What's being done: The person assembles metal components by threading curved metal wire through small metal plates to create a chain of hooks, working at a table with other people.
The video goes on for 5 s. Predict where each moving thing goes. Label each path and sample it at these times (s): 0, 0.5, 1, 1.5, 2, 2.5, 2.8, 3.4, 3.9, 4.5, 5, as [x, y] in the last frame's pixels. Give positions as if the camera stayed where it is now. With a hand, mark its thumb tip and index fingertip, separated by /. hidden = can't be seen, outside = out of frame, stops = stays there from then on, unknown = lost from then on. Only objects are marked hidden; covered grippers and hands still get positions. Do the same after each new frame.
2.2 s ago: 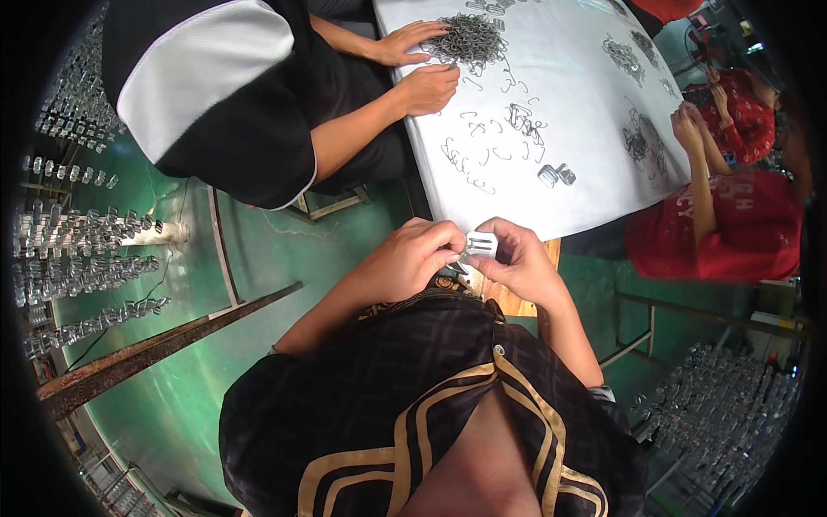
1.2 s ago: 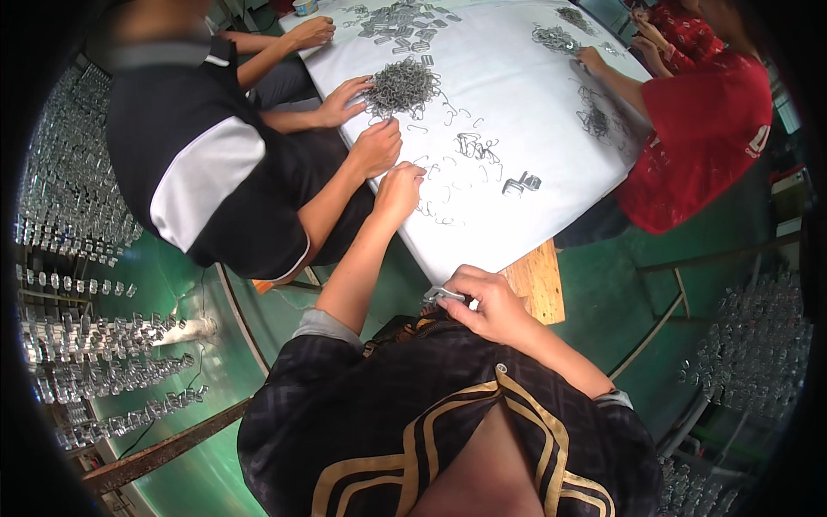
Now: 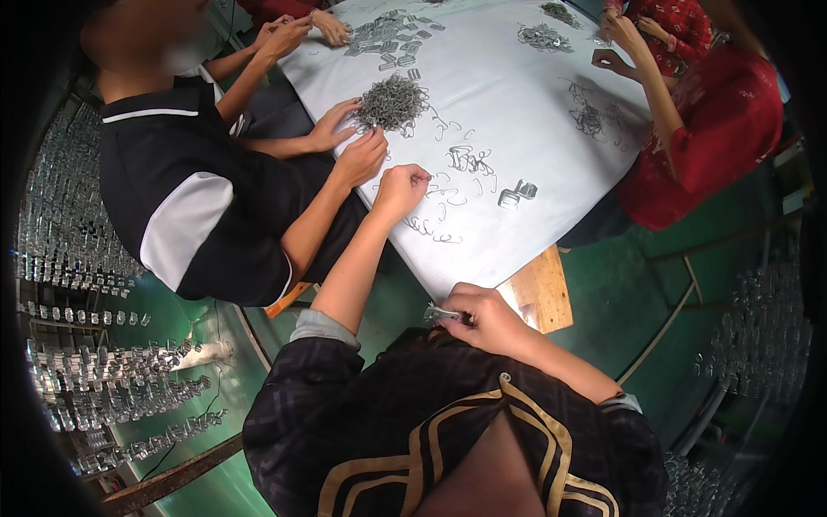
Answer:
chain of metal plates and hooks: [435, 314] [420, 311] [410, 313] [405, 321] [421, 312] [426, 313] [429, 313] [426, 312] [428, 307] [424, 311] [436, 307]
slotted metal plate: [448, 314] [435, 303] [413, 311] hidden hidden hidden hidden hidden hidden hidden hidden
slotted metal plate: [509, 198] [509, 198] [509, 198] [510, 194] [449, 251] [472, 249] [459, 269] [429, 285] [418, 292] [433, 311] [444, 306]
curved wire hook: [425, 178] [413, 302] hidden hidden hidden hidden hidden hidden hidden hidden hidden
left hand: [424, 183]/[425, 180] [411, 307]/[409, 304] [397, 305]/[399, 303] [393, 310]/[394, 309] [411, 299]/[411, 298] [413, 302]/[413, 299] [417, 301]/[417, 299] [418, 301]/[415, 298] [416, 303]/[409, 298] [429, 153]/[429, 154] [440, 142]/[438, 140]
right hand: [446, 322]/[444, 315] [432, 313]/[431, 304] [446, 288]/[446, 275] [509, 200]/[515, 185] [457, 250]/[461, 246] [477, 260]/[481, 255] [463, 263]/[462, 258] [436, 298]/[432, 284] [428, 296]/[424, 287] [433, 320]/[429, 311] [442, 314]/[437, 305]

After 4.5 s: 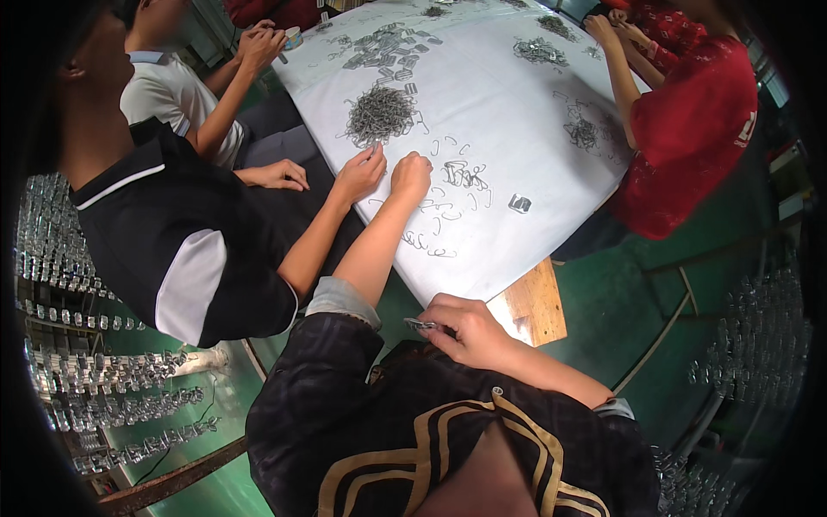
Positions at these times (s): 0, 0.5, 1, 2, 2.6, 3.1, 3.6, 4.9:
chain of metal plates and hooks: [417, 324] [430, 320] [420, 305] [397, 320] [402, 315] [410, 313] [415, 316] [409, 311]
slotted metal plate: [426, 324] [438, 316] [423, 300] hidden hidden hidden hidden hidden
slotted metal plate: [519, 204] [519, 204] [519, 204] [523, 205] [459, 237] [417, 272] [412, 286] [417, 310]
curved wire hook: hidden [425, 140] [413, 284] hidden hidden hidden hidden hidden
left hand: [425, 168]/[424, 168] [435, 156]/[433, 155] [411, 291]/[407, 287] [381, 318]/[384, 313] [392, 311]/[389, 311] [401, 310]/[398, 308] [404, 313]/[402, 310] [376, 217]/[378, 213]
right hand: [427, 333]/[422, 324] [436, 328]/[431, 318] [434, 308]/[432, 301] [519, 216]/[529, 200] [454, 244]/[450, 224] [421, 282]/[416, 262] [428, 288]/[407, 256] [425, 317]/[422, 308]

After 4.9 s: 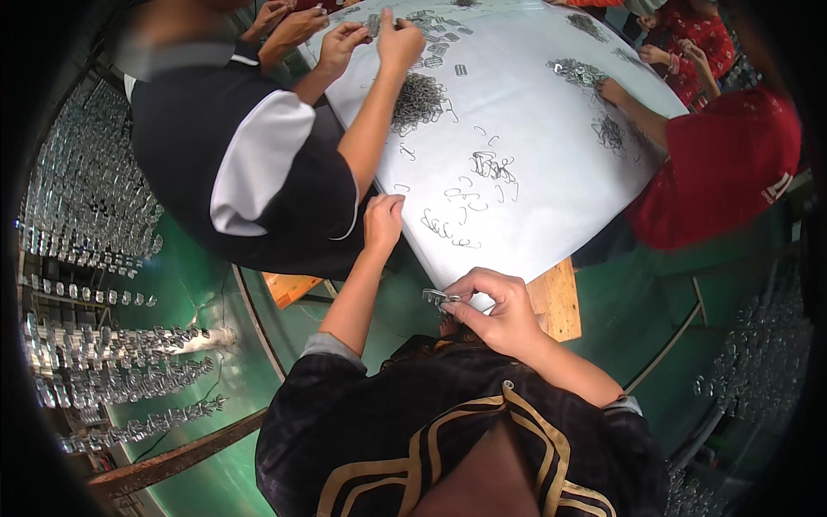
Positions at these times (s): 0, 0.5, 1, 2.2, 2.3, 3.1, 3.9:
chain of metal plates and hooks: [435, 299] [434, 315] [438, 320] [433, 333] [434, 340] outside outside
slotted metal plate: [446, 297] [472, 319] [482, 334] [430, 389] [431, 401] outside hidden
curved wire hook: hidden hidden [422, 155] [426, 319] [426, 324] outside outside
left hand: [401, 202]/[403, 198] [406, 157]/[404, 156] [416, 162]/[415, 159] [420, 320]/[419, 318] [419, 325]/[418, 323] outside outside
right hand: [451, 306]/[449, 296] [448, 323]/[445, 312] [448, 328]/[447, 317] [439, 333]/[440, 324] [438, 338]/[440, 330] [494, 459]/[494, 460] [435, 505]/[431, 506]

